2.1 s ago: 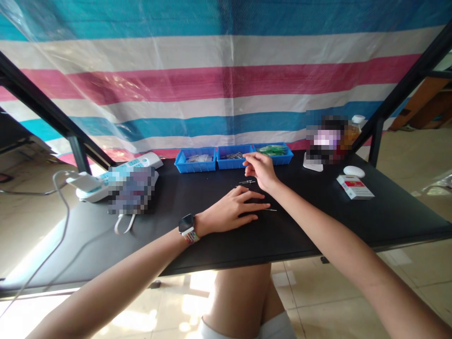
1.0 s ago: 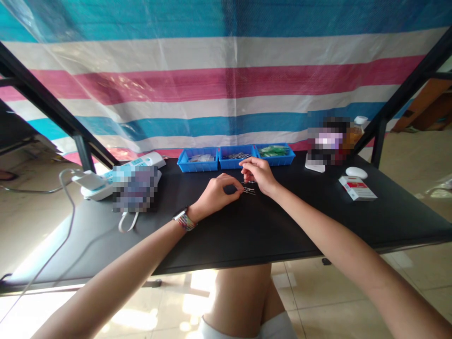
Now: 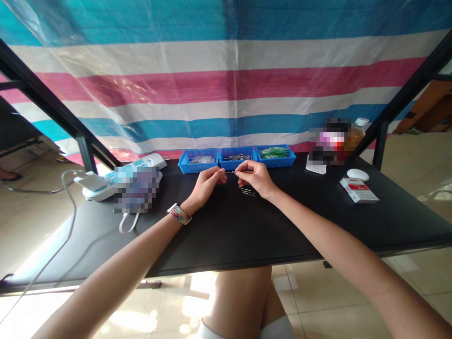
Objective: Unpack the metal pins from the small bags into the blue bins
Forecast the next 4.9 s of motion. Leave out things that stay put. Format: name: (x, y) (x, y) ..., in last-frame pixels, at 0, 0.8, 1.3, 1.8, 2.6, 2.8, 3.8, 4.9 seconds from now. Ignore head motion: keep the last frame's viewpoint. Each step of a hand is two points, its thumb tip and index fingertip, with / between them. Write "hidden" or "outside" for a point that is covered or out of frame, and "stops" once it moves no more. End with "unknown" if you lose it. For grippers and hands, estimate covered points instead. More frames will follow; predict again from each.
thin metal pin: (230, 171) (231, 173) (233, 173) (247, 161) hidden hidden hidden hidden
thin metal pin: hidden hidden hidden (247, 191) (242, 186) (236, 181) (231, 172) (233, 173)
left hand: (226, 169)/(225, 180) (226, 171)/(224, 181) (229, 175)/(225, 179) (241, 198)/(249, 194) (237, 188)/(244, 185) (236, 182)/(233, 180) (228, 172)/(224, 180) (230, 175)/(225, 177)
right hand: (234, 173)/(238, 172) (235, 175)/(239, 174) (236, 173)/(240, 172) (248, 161)/(252, 161) (248, 162)/(244, 163) (242, 167)/(240, 168) (235, 174)/(238, 172) (237, 174)/(240, 173)

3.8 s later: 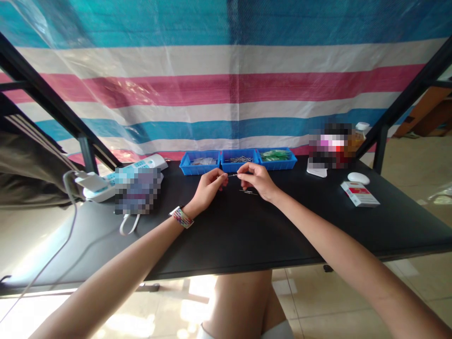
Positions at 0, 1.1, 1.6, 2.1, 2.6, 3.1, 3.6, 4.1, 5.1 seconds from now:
thin metal pin: (232, 174) (234, 175) (244, 158) hidden hidden hidden hidden hidden hidden
thin metal pin: hidden hidden (249, 192) (243, 192) (234, 178) (233, 175) (231, 175) (234, 176) (268, 192)
left hand: (230, 175)/(226, 182) (232, 177)/(227, 179) (240, 196)/(249, 191) (238, 193)/(244, 191) (233, 182)/(230, 181) (232, 176)/(228, 181) (228, 173)/(225, 183) (230, 177)/(227, 179) (227, 179)/(229, 168)
right hand: (237, 176)/(240, 174) (239, 176)/(242, 175) (248, 161)/(247, 155) (251, 165)/(248, 165) (236, 180)/(237, 179) (235, 177)/(237, 176) (235, 178)/(240, 177) (238, 177)/(242, 176) (263, 161)/(258, 160)

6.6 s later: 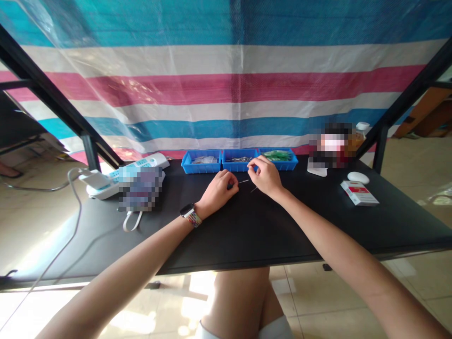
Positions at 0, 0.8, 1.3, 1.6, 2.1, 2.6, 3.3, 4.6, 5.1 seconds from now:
thin metal pin: (243, 182) (234, 173) (236, 173) (235, 176) (237, 174) (246, 167) hidden hidden hidden
thin metal pin: (254, 189) (254, 189) (254, 189) (254, 189) (254, 189) (254, 189) (255, 194) (240, 178) (236, 176)
left hand: (236, 185)/(236, 186) (230, 171)/(230, 181) (232, 175)/(229, 177) (232, 173)/(229, 182) (236, 175)/(230, 180) (230, 171)/(228, 175) (230, 176)/(229, 178) (237, 179)/(232, 180) (233, 174)/(229, 185)
right hand: (251, 168)/(248, 171) (235, 174)/(241, 173) (239, 174)/(243, 171) (239, 174)/(242, 170) (240, 173)/(243, 171) (243, 165)/(249, 164) (264, 197)/(260, 195) (238, 175)/(242, 177) (237, 180)/(241, 176)

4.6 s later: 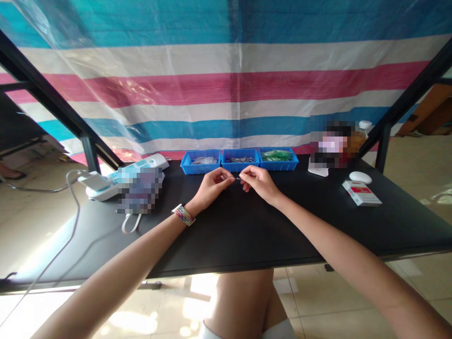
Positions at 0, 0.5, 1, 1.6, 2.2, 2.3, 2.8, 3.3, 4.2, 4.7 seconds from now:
thin metal pin: hidden hidden hidden hidden hidden (269, 191) (269, 192) (242, 190) (239, 179) (238, 179)
thin metal pin: (238, 179) (235, 178) (237, 177) (236, 178) (240, 162) hidden hidden hidden hidden hidden
right hand: (238, 176)/(241, 178) (237, 181)/(241, 176) (240, 175)/(243, 177) (239, 178)/(243, 176) (245, 165)/(248, 164) (249, 159)/(251, 154) (275, 191)/(274, 190) (249, 195)/(249, 193) (241, 178)/(245, 178) (241, 181)/(245, 178)

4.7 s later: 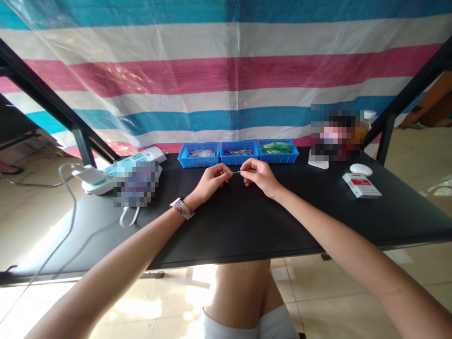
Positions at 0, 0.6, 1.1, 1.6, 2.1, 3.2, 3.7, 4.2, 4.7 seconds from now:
blue plastic bin: (198, 155) (198, 155) (198, 155) (200, 154) (202, 161) (235, 183) (252, 168) (260, 161) (260, 172)
bunch of small clear bags: (202, 153) (202, 153) (202, 153) (202, 153) (208, 160) (240, 184) (248, 182) (250, 183) (251, 188)
left hand: (234, 174)/(230, 178) (233, 171)/(230, 179) (233, 172)/(230, 175) (208, 165)/(208, 155) (205, 167)/(208, 164) (236, 166)/(230, 157) unknown
right hand: (239, 174)/(243, 171) (240, 175)/(244, 173) (241, 175)/(245, 173) (247, 159)/(245, 154) (236, 180)/(233, 177) (243, 176)/(234, 175) (249, 167)/(240, 158) (258, 162)/(246, 148) (258, 174)/(245, 159)

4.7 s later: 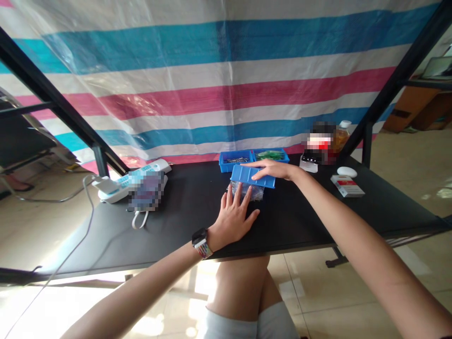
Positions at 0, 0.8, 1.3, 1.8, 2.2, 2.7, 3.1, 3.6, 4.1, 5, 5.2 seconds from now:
blue plastic bin: (252, 176) (247, 184) (243, 157) (200, 159) (198, 166) stops
blue plastic bin: (235, 160) (235, 160) (235, 160) (235, 160) (235, 160) (232, 162) (233, 156) (242, 167) (286, 176) (248, 174) (242, 173)
bunch of small clear bags: (247, 192) (244, 201) (243, 202) (243, 202) (243, 202) (243, 202) (243, 202) (243, 202) (252, 203) (254, 217) (254, 218)
pile of metal pins: (237, 160) (237, 160) (237, 160) (237, 160) (237, 160) (230, 164) (232, 156) (246, 171) (290, 181) (253, 183) (248, 185)
left hand: (257, 211)/(251, 187) (271, 222)/(261, 194) (246, 185)/(224, 152) (202, 170)/(199, 143) (197, 172)/(206, 152) (214, 172)/(220, 158) (214, 169)/(217, 153) (235, 164)/(237, 161) (255, 212)/(261, 186) (254, 209)/(260, 211) (255, 210)/(261, 211)
right hand: (252, 179)/(240, 166) (247, 187)/(232, 177) (245, 162)/(243, 133) (245, 165)/(240, 153) (246, 171)/(239, 167) (234, 173)/(230, 151) (236, 167)/(234, 145) (254, 154)/(250, 155) (293, 166)/(286, 166) (256, 179)/(244, 168) (254, 185)/(240, 173)

